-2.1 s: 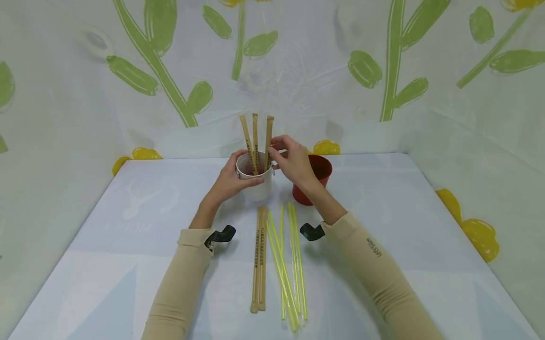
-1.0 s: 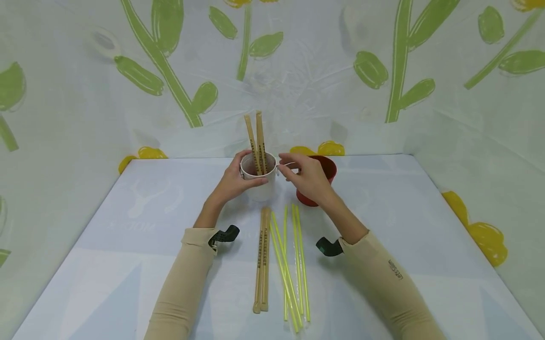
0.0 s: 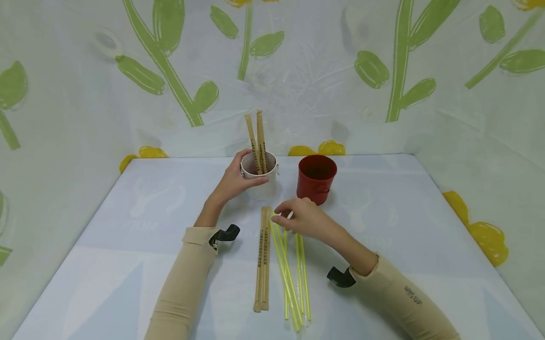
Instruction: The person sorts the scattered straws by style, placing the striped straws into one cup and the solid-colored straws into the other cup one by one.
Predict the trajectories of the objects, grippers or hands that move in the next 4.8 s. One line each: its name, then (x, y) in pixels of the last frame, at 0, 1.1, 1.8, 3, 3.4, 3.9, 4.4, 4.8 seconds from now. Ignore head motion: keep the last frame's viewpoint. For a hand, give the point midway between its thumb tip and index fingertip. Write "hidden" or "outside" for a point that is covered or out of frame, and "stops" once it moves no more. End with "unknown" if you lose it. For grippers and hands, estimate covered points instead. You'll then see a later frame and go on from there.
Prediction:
right hand: (271, 220) (263, 251) (263, 251) (265, 253) (264, 253) (263, 253) (265, 252) (265, 242)

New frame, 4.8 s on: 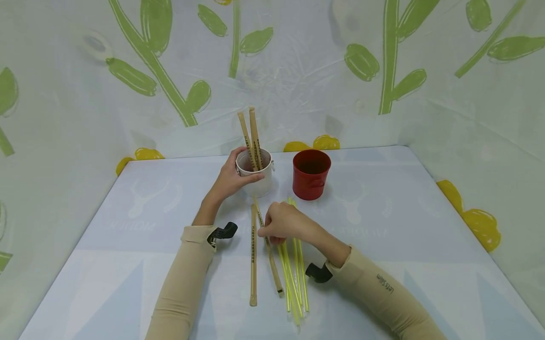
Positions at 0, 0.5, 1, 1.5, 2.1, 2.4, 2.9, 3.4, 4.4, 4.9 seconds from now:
brown paper-wrapped straw: (268, 246) (270, 237) (267, 226) (267, 199) (270, 171) (274, 154) (272, 128) (267, 124) (256, 147) (258, 146)
right hand: (261, 238) (264, 232) (262, 218) (266, 192) (269, 159) (273, 146) (271, 127) (266, 123) (255, 154) (257, 152)

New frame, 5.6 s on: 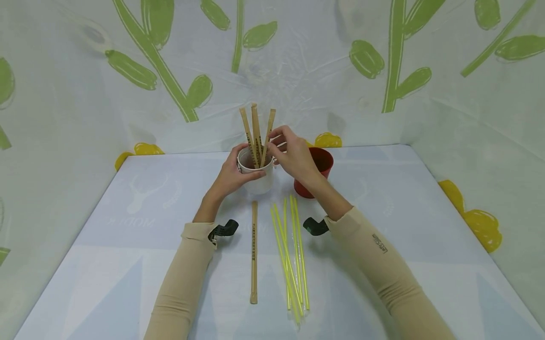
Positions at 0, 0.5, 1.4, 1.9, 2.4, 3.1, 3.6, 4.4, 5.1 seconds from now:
brown paper-wrapped straw: (254, 251) (254, 251) (254, 251) (254, 251) (254, 251) (255, 252) (259, 252) (267, 249) (268, 250)
right hand: (267, 140) (265, 150) (261, 167) (253, 192) (251, 223) (249, 231) (253, 236) stops

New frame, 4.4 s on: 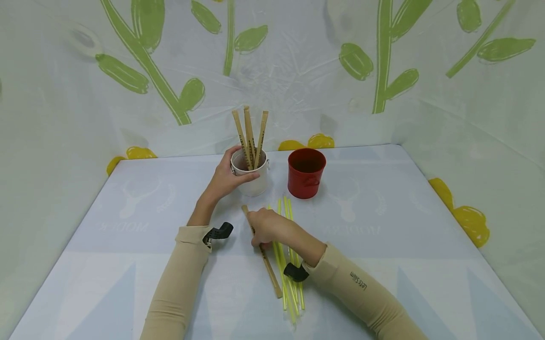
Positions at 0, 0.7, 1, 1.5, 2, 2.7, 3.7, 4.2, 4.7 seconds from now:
brown paper-wrapped straw: (261, 250) (262, 251) (262, 250) (260, 243) (260, 233) (252, 216) (258, 156) (266, 125) (267, 125)
right hand: (251, 238) (247, 237) (246, 237) (244, 219) (248, 223) (246, 207) (254, 159) (260, 131) (264, 127)

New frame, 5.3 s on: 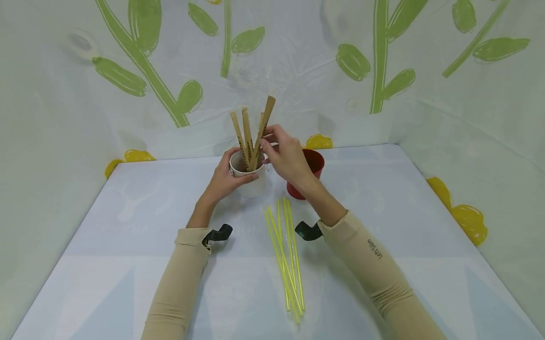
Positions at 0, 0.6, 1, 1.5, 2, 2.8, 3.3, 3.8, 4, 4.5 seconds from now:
brown paper-wrapped straw: (261, 134) (254, 141) (250, 143) (243, 146) (246, 168) stops
left hand: (245, 162) (246, 162) (245, 162) (246, 161) (246, 161) (245, 161) (244, 160) (241, 156) (239, 158) (235, 147)
right hand: (257, 138) (251, 149) (249, 153) (246, 156) (246, 150) (246, 171) (267, 169) (283, 161) (288, 158) (292, 154)

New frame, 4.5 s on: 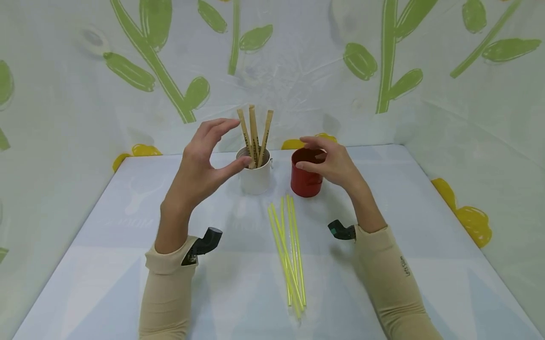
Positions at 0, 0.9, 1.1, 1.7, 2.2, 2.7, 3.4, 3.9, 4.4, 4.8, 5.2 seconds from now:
yellow plastic straw: (284, 262) (284, 262) (284, 262) (284, 262) (284, 262) (286, 260) (262, 251) (265, 245) (263, 244) (267, 243) (268, 237)
left hand: (242, 144) (264, 192) (282, 196) (281, 208) (268, 219) (273, 222) (272, 216) (271, 211) (273, 211) (276, 212) (275, 203)

